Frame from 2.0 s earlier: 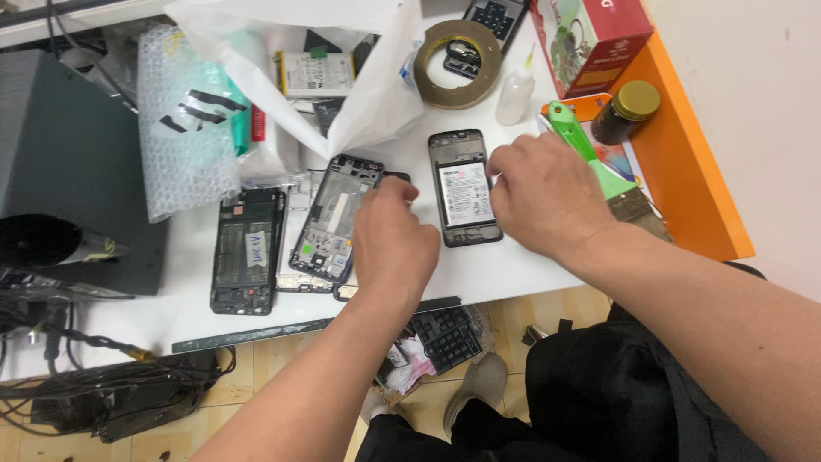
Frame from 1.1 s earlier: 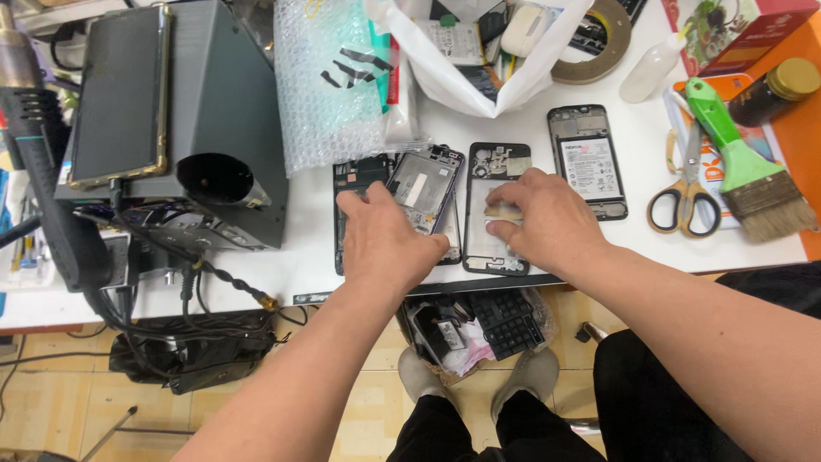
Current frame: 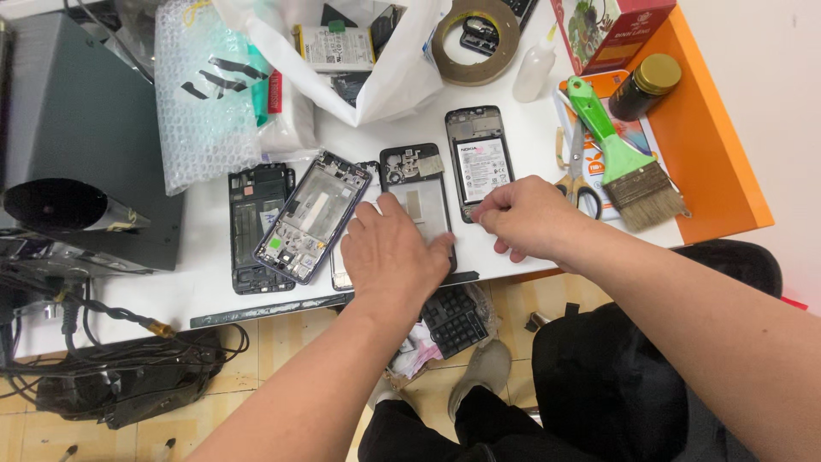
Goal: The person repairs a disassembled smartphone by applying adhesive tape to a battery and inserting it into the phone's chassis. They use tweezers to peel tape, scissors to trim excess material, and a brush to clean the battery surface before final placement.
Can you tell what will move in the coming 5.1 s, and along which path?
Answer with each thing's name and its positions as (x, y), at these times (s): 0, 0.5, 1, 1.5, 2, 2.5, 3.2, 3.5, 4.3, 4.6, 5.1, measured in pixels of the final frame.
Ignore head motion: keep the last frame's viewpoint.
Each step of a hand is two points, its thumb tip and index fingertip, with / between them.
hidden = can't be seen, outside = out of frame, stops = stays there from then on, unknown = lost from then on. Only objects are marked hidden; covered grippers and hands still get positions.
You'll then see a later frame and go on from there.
white plastic bag of phone parts: (346, 58) (352, 25) (345, 36) stops
brown tape roll: (473, 41) (473, 41) (473, 41) (451, 60) (429, 42) (456, 31) stops
phone chassis with black dotted patch: (494, 18) (494, 18) (494, 18) (494, 18) (494, 18) (508, 24) outside outside (512, 105) (502, 123) (448, 184)
left hand: (444, 240)/(389, 209) (377, 123)/(359, 40) (468, 155)/(484, 141) (446, 125)/(434, 87) (428, 77)/(406, 41) (463, 101)/(461, 81) (438, 45)/(425, 56) (467, 107)/(449, 102) (459, 151)/(469, 162) (448, 160)/(464, 170) (432, 215)/(431, 212)
right hand: (481, 219)/(474, 225) (501, 200)/(492, 197) (526, 188)/(512, 188) (560, 210)/(537, 198) (564, 202)/(538, 192) (550, 190)/(539, 191) (570, 170)/(550, 162) (539, 135)/(518, 153) (515, 149)/(514, 165) (536, 139)/(511, 151) (580, 156)/(579, 125)

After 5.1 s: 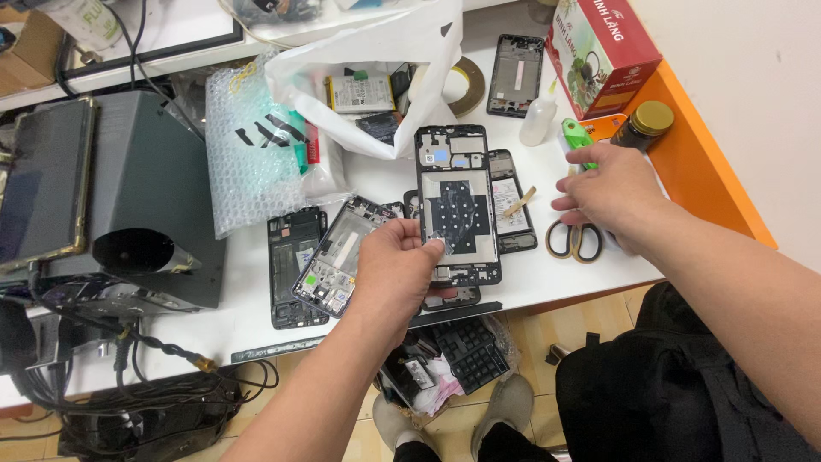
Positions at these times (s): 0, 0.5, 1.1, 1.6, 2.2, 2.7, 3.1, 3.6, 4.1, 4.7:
phone chassis with black dotted patch: (457, 205) (452, 216) (466, 209) (468, 204) (451, 214) (461, 205) (463, 204) (467, 205) (465, 212) (408, 275)
small brown tape strip: (518, 203) (540, 186) (565, 167) (574, 203) (574, 203) (562, 210) (556, 188) (560, 190) (561, 145) hidden
left hand: (440, 241)/(439, 238) (436, 252)/(434, 254) (448, 246)/(443, 247) (450, 242)/(447, 242) (436, 248)/(432, 246) (446, 241)/(442, 240) (449, 242)/(446, 241) (450, 244)/(448, 243) (447, 243)/(447, 243) (376, 300)/(388, 295)
right hand: (573, 186)/(570, 160) (539, 224)/(547, 204) (575, 186)/(578, 164) (582, 150)/(592, 162) (596, 206)/(606, 210) (569, 215)/(577, 213) (593, 174)/(582, 165) (566, 209)/(572, 205) (580, 143)/(573, 154) (477, 238)/(477, 247)

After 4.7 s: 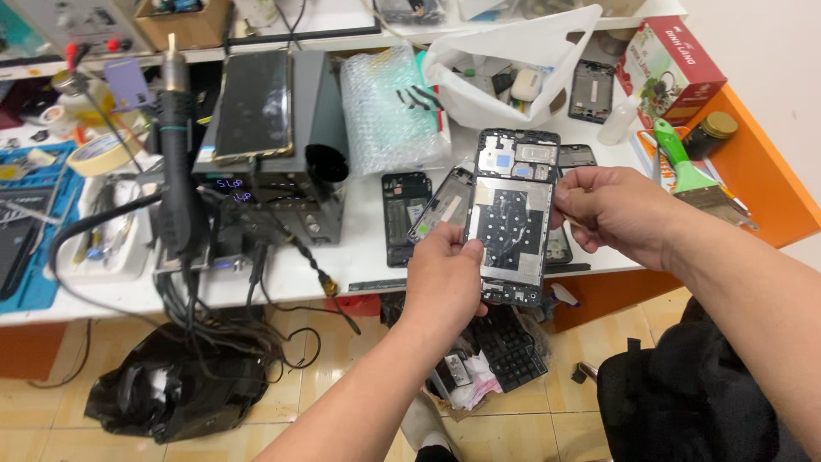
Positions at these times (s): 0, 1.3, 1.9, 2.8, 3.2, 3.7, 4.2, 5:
phone chassis with black dotted patch: (512, 217) (26, 455) outside (11, 413) (126, 315) (517, 224) (639, 246) (601, 175)
left hand: (478, 239)/(481, 241) outside outside (10, 455)/(31, 446) (114, 377)/(78, 350) (499, 299)/(494, 269) (630, 297)/(613, 288) (587, 184)/(572, 161)
right hand: (558, 199)/(558, 207) (186, 354)/(190, 352) (193, 362)/(188, 350) (17, 420)/(20, 420) (135, 302)/(134, 314) (537, 195)/(505, 211) (649, 221)/(620, 235) (619, 168)/(594, 179)

